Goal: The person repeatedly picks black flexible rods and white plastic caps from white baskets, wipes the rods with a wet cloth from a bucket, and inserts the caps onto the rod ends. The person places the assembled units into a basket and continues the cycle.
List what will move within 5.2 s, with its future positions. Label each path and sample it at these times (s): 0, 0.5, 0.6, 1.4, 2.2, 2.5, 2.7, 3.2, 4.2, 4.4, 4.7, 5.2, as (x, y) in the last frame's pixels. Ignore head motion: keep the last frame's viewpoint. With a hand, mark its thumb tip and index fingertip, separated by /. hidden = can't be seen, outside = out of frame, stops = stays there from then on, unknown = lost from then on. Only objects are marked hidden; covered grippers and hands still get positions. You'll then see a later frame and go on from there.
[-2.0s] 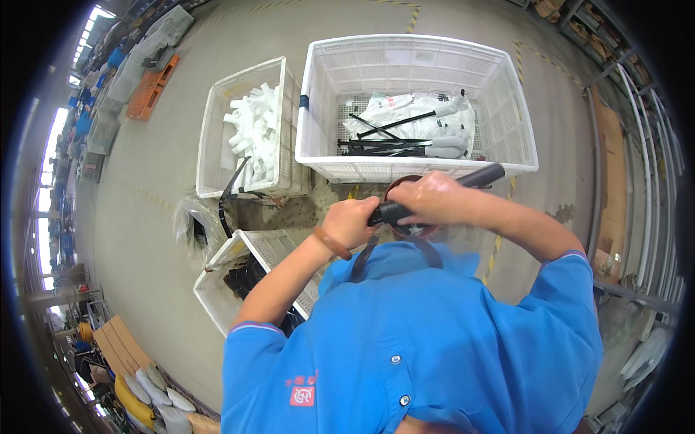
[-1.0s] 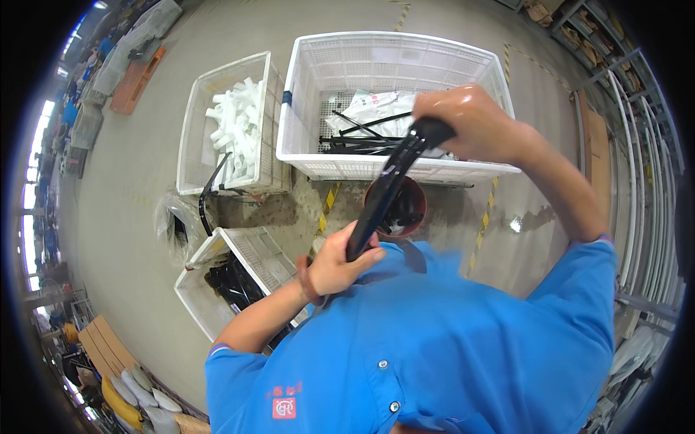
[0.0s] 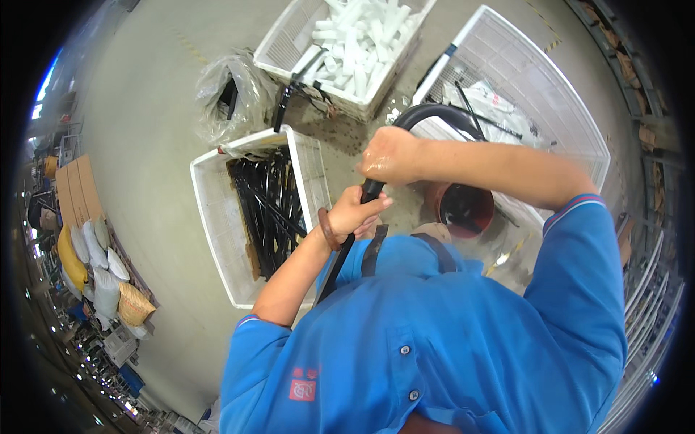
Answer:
curved black rod: (369, 195) (276, 162) (277, 167) (280, 155) (301, 159) (309, 172) (304, 167) (409, 161) (486, 154) hidden hidden hidden
curved black rod: (288, 92) (288, 92) (288, 92) (288, 92) (288, 92) (288, 92) (288, 92) (288, 92) (288, 92) (288, 92) (288, 92) (350, 70)
black foam grip tube: (404, 122) (272, 127) (273, 135) (277, 137) (307, 117) (319, 140) (312, 125) hidden hidden hidden hidden hidden
white foam sleeve: hidden hidden hidden (346, 73) (369, 81) (394, 78) (368, 60) (448, 111) (520, 172) hidden hidden hidden
left hand: (389, 202)/(382, 204) (276, 169)/(293, 180) (275, 173)/(294, 184) (275, 155)/(295, 165) (307, 167)/(315, 181) (327, 187)/(324, 190) (331, 186)/(324, 188) (429, 182)/(418, 178) (326, 190)/(323, 189) (325, 221)/(324, 220) (332, 257)/(332, 257) (312, 228)/(310, 227)
right hand: (387, 176)/(385, 170) (322, 90)/(311, 85) (342, 76)/(336, 71) (348, 83)/(338, 80) (354, 90)/(338, 71) (354, 95)/(325, 72) (421, 73)/(404, 32) (466, 102)/(460, 91) (519, 171)/(521, 165) (469, 122)/(468, 118) (298, 99)/(303, 100) (382, 99)/(388, 97)

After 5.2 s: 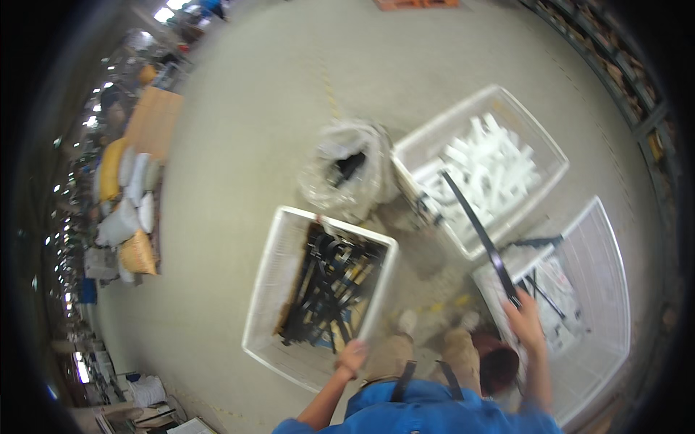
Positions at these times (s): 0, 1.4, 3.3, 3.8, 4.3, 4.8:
curved black rod: (494, 258) (433, 349) (534, 415) outside (522, 432) outside
left hand: (369, 348)/(367, 345) (429, 343)/(426, 342) (530, 431)/(531, 416) outside outside/(532, 433) outside
right hand: (505, 302)/(508, 299) (454, 363)/(460, 355) (531, 432)/(548, 418) outside outside outside

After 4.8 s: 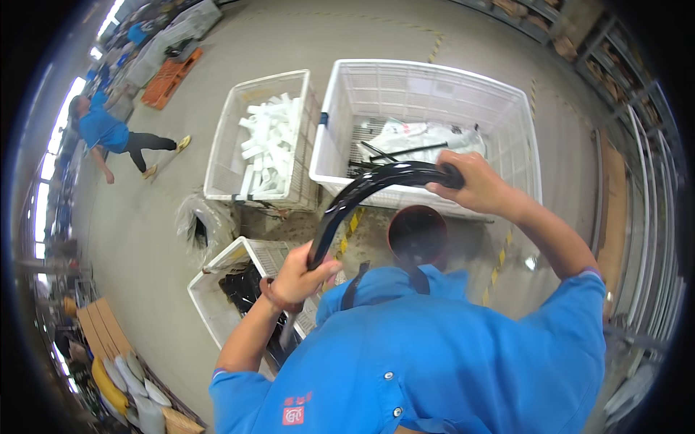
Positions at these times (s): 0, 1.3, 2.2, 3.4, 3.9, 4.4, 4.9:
curved black rod: (331, 222) (265, 295) (207, 246) (215, 231) (177, 223) (175, 256) (182, 248)
black foam grip tube: (452, 176) (294, 252) (229, 207) (232, 251) (192, 222) (185, 230) (187, 220)
white foam sleeve: hidden hidden hidden (264, 169) (223, 145) (242, 157) (249, 147)
left hand: (338, 264)/(330, 265) (307, 296)/(306, 302) (244, 249)/(240, 255) (232, 262)/(244, 264) (202, 251)/(211, 255) (200, 268)/(210, 273) (204, 259)/(216, 265)
right hand: (435, 189)/(442, 168) (308, 240)/(298, 237) (234, 246)/(233, 243) (285, 180)/(282, 180) (256, 160)/(248, 152) (273, 166)/(265, 156) (275, 160)/(267, 148)

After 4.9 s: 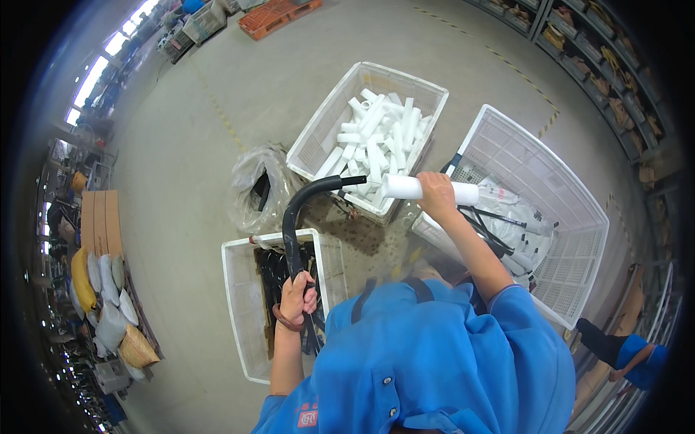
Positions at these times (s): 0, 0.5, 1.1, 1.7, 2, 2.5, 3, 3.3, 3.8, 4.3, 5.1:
curved black rod: (294, 266) (310, 265) (361, 286) (369, 290) (375, 296) (479, 258) (555, 244) (535, 215) (505, 185) hidden hidden
black foam grip tube: (291, 212) (304, 207) (368, 234) (375, 271) hidden hidden hidden hidden hidden hidden hidden
white foam sleeve: (430, 190) (452, 191) (425, 215) (394, 232) (400, 266) (534, 245) (594, 282) (566, 230) (537, 207) hidden hidden
left hand: (300, 271)/(309, 280) (314, 270)/(323, 279) (381, 289)/(370, 295) (392, 295)/(381, 294) (402, 302)/(392, 295) (451, 292)/(455, 268) (409, 225)/(406, 215) (334, 281)/(329, 278) (326, 308)/(325, 309) (307, 308)/(308, 309) (271, 199)/(269, 199)
right hand: (418, 194)/(419, 180) (434, 191)/(437, 179) (407, 217)/(395, 204) (436, 218)/(422, 196) (415, 231)/(405, 226) (445, 273)/(447, 267) (574, 282)/(578, 272) (565, 235)/(568, 227) (452, 222)/(451, 216) (334, 206)/(331, 205) (277, 192)/(274, 191)

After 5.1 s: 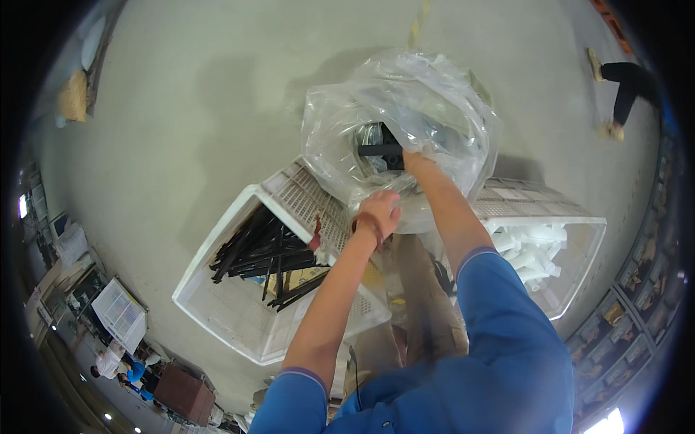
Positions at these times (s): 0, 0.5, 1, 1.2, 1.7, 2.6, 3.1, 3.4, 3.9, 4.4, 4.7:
bunch of black foam tubes: (384, 150) (409, 156) (397, 167) (398, 171) (399, 187) (398, 198) (410, 284) (443, 402) outside (383, 418) (389, 393)
left hand: (398, 207)/(395, 195) (406, 134)/(392, 127) (379, 129)/(368, 131) (369, 139)/(364, 145) (383, 156)/(383, 166) (386, 203)/(390, 206) (392, 326)/(375, 292) (403, 408)/(401, 374) outside/(420, 433) (365, 426)/(373, 411) (380, 400)/(383, 388)
right hand: (404, 153)/(402, 140) (430, 141)/(431, 128) (432, 147)/(434, 135) (433, 149)/(435, 137) (426, 163)/(427, 152) (407, 203)/(402, 183) (412, 326)/(435, 280) (421, 406)/(465, 387) outside (360, 421)/(366, 415) (374, 394)/(375, 387)

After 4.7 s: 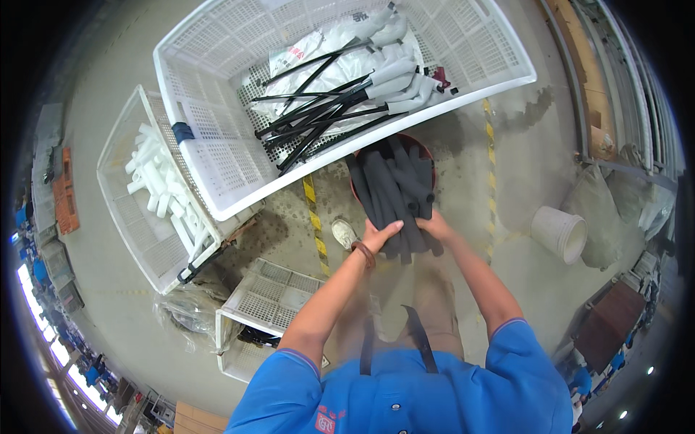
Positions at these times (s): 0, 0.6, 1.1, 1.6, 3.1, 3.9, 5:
bunch of black foam tubes: (395, 195) (399, 180) (385, 177) (410, 173) (413, 153) (403, 168) (397, 169)
left hand: (401, 222)/(391, 209) (401, 196)/(371, 193) (397, 205)/(380, 195) (382, 255)/(374, 250) (399, 244)/(394, 243) (406, 237)/(402, 235) (409, 241)/(405, 240)
right hand: (412, 219)/(411, 209) (421, 206)/(430, 177) (387, 194)/(405, 166) (393, 186)/(400, 171) (372, 170)/(368, 157) (409, 202)/(406, 166) (414, 185)/(391, 178)

